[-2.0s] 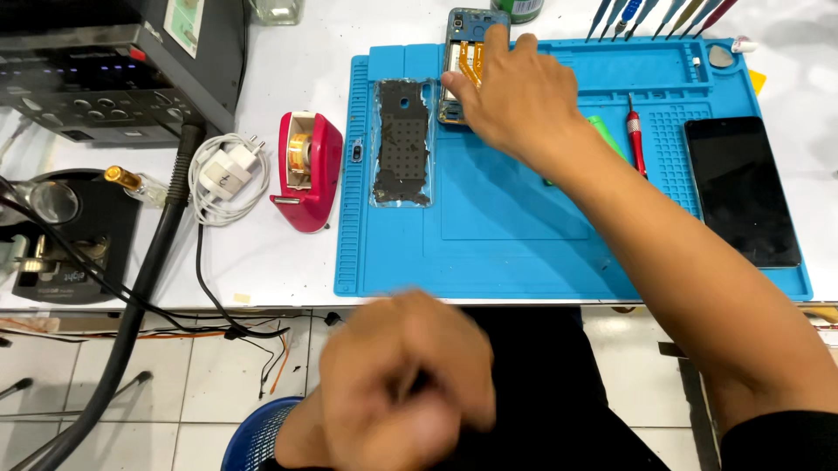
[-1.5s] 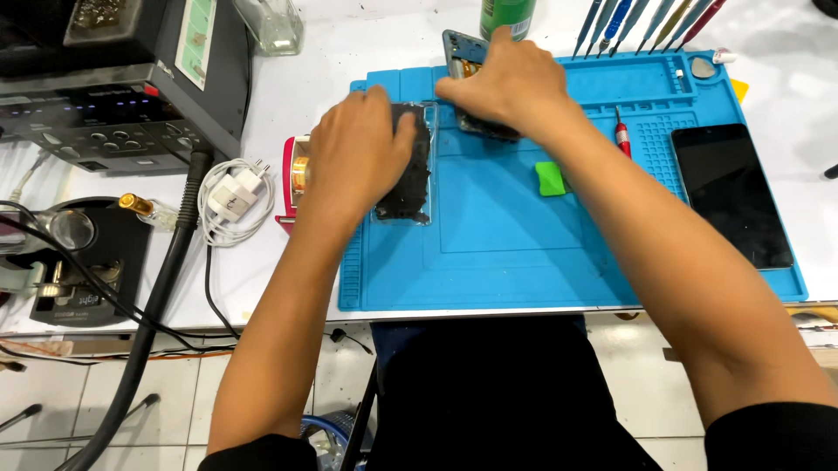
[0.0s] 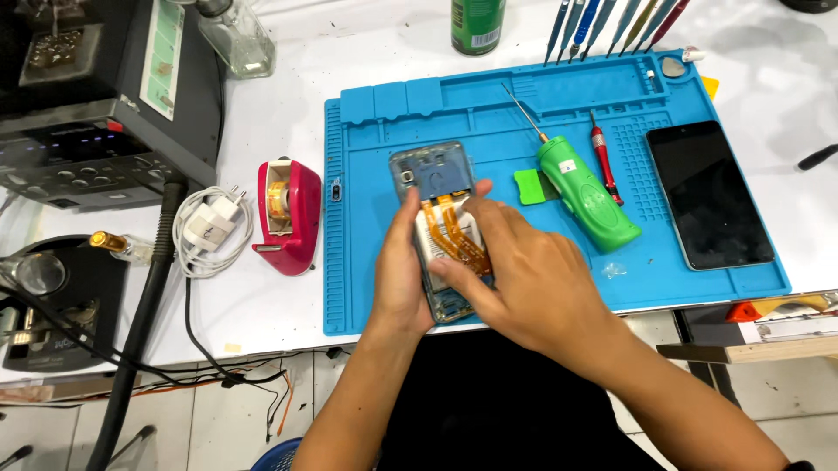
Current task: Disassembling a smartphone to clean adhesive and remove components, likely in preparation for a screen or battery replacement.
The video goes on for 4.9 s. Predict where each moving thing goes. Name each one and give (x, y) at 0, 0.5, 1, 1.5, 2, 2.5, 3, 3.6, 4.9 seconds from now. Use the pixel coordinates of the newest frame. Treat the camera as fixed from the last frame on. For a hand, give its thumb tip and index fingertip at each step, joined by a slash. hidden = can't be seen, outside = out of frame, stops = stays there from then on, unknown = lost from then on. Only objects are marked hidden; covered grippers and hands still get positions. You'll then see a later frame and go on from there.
opened blue smartphone with orange flex cables: (446, 233) (398, 250) (412, 254) stops
green electric glue remover tool: (587, 192) (576, 184) (772, 134) (806, 134) (763, 132) (748, 134) stops
silver precision screwdriver: (601, 21) (601, 21) (601, 21) (601, 21) (601, 21) (601, 21) (603, 12) (617, 3) (524, 221)
left hand: (416, 191)/(474, 178) (366, 215)/(420, 192) (398, 225)/(441, 202) (413, 231)/(441, 204) (415, 234)/(441, 204) (417, 235)/(441, 205) (415, 236)/(446, 209) (414, 236)/(447, 213) (373, 229)/(439, 211)
right hand: (447, 264)/(477, 200) (546, 185)/(592, 167) (747, 103)/(766, 130) (781, 104)/(786, 132) (737, 111)/(782, 123) (713, 62)/(745, 41) (604, 16)/outside (592, 18)/(598, 27) (517, 234)/(500, 211)

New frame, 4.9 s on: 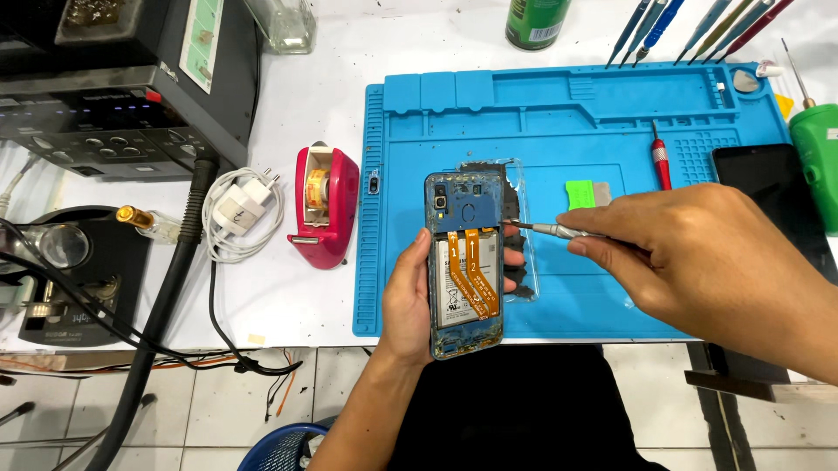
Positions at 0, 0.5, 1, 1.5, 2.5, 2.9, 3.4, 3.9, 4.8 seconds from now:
opened blue smartphone with orange flex cables: (465, 264) (470, 271) (463, 270) (462, 269) (458, 263) (479, 263) (439, 260) (471, 272) (484, 246)
silver precision screwdriver: (576, 234) (564, 239) (581, 238) (564, 243) (585, 232) (632, 206) (611, 205) (645, 206) (645, 213)
small green scraper with metal blade: (588, 195) (588, 195) (588, 195) (588, 195) (588, 195) (588, 195) (589, 199) (629, 195) (628, 199)
left hand: (425, 230)/(495, 218) (435, 234)/(508, 231) (425, 236)/(500, 231) (424, 235)/(496, 230) (425, 224)/(499, 219) (454, 215)/(519, 218) (418, 209)/(469, 225) (453, 223)/(505, 248) (461, 202)/(456, 222)
right hand: (583, 252)/(564, 224) (573, 253)/(590, 251) (571, 254)/(575, 203) (553, 269)/(560, 219) (584, 249)/(580, 223) (643, 230)/(647, 207) (598, 220)/(582, 186) (612, 223)/(612, 180) (660, 237)/(631, 189)

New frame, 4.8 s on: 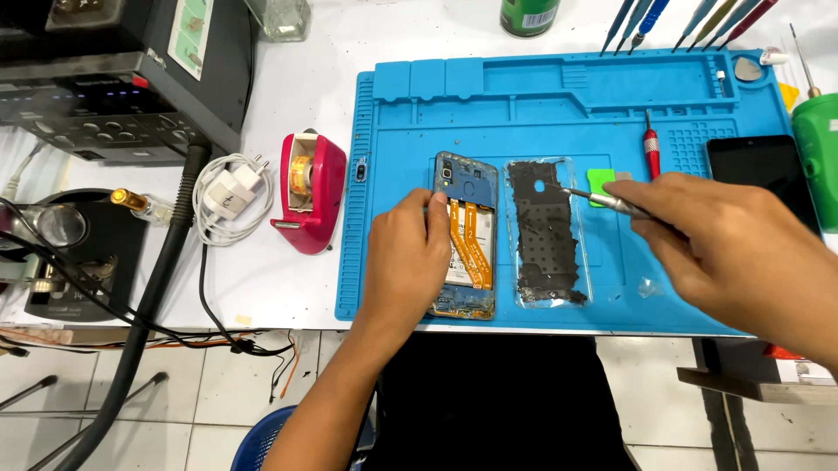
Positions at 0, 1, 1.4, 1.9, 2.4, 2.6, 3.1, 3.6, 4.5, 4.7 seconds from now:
silver precision screwdriver: (626, 208) (503, 171) (496, 170) (469, 174) (463, 178) (463, 175) (476, 167) (471, 165) (485, 161) (492, 163)
left hand: (441, 193)/(437, 214) (453, 244)/(466, 188) (452, 245)/(467, 188) (437, 235)/(443, 180) (419, 223)/(425, 176) stops
right hand: (639, 232)/(613, 183) (504, 176)/(498, 178) (499, 174)/(494, 178) (470, 178)/(481, 187) (455, 183)/(470, 184) (465, 171)/(475, 190) (454, 182)/(474, 176) (461, 181)/(457, 172) (472, 184)/(478, 169) (477, 183)/(471, 170)

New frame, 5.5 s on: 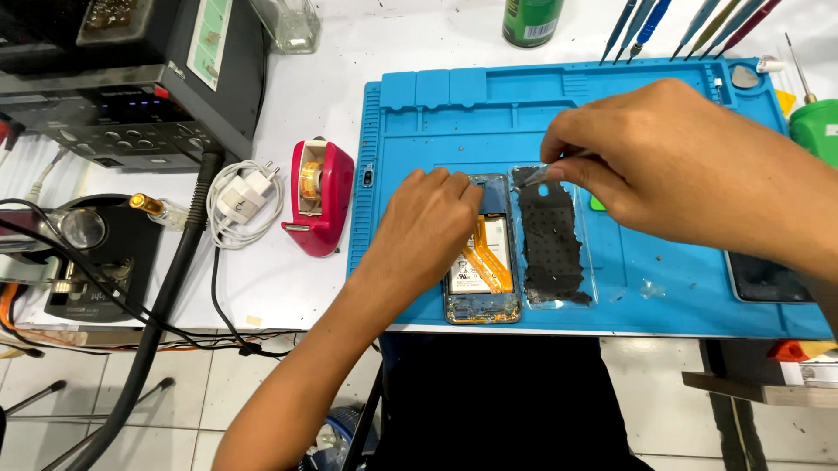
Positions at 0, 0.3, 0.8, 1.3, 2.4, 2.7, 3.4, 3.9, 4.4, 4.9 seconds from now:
silver precision screwdriver: (563, 165) (617, 165) (640, 168) (648, 175) (631, 167) (610, 163) (541, 150) (509, 153) (510, 151) (512, 144)
right hand: (560, 171)/(561, 172) (606, 174)/(608, 162) (634, 168)/(631, 158) (644, 179)/(652, 154) (635, 164)/(642, 152) (609, 162)/(610, 153) (532, 150)/(541, 149) (498, 141)/(520, 151) (506, 128)/(520, 148) (514, 134)/(518, 144)

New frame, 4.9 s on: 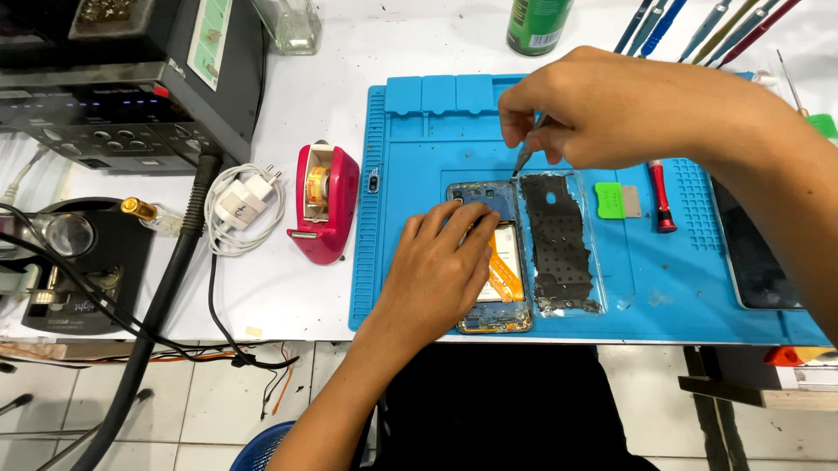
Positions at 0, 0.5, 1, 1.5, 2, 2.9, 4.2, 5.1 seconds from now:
silver precision screwdriver: (530, 148) (539, 149) (538, 141) (537, 151) (544, 152) (607, 144) (512, 137) (515, 143)
left hand: (487, 248)/(495, 215) (488, 250)/(496, 216) (487, 250)/(495, 216) (486, 251)/(496, 216) (497, 215)/(499, 190) (523, 180)/(547, 180) (457, 164)/(479, 167) (448, 165)/(468, 177)
right hand: (533, 138)/(535, 148) (535, 136)/(534, 141) (525, 150)/(521, 138) (533, 140)/(539, 148) (567, 142)/(548, 156) (623, 138)/(613, 144) (507, 143)/(513, 149) (525, 133)/(506, 139)

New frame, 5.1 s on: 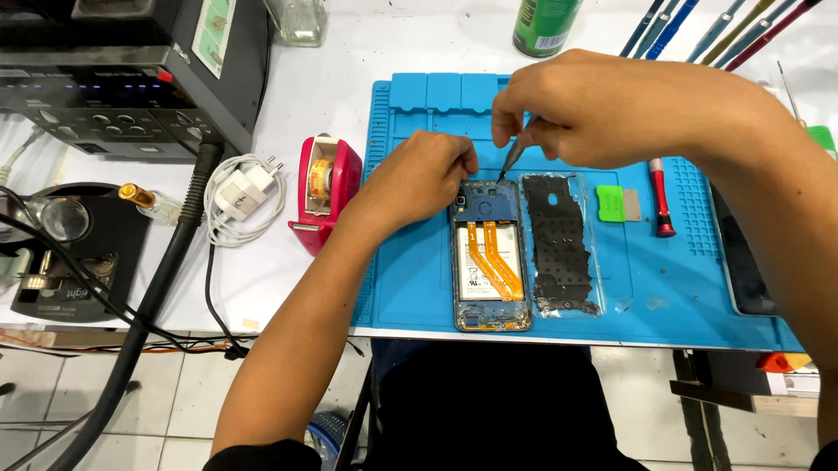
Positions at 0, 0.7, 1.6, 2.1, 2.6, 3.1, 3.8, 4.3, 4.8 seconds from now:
silver precision screwdriver: (520, 144) (521, 148) (522, 151) (556, 139) (638, 139) (675, 144) (694, 132) (493, 135) (462, 149)
left hand: (451, 163)/(471, 177) (449, 164)/(471, 177) (452, 164)/(470, 176) (494, 183)/(494, 182) (484, 174)/(493, 185) (487, 182)/(488, 187) (547, 178)/(526, 192) (457, 148)/(487, 153) (469, 164)/(468, 164)
right hand: (531, 134)/(511, 139) (510, 143)/(511, 140) (516, 145)/(519, 139) (571, 129)/(556, 141) (634, 143)/(637, 133) (691, 142)/(682, 130) (702, 133)/(698, 113) (498, 128)/(494, 135) (474, 136)/(475, 145)

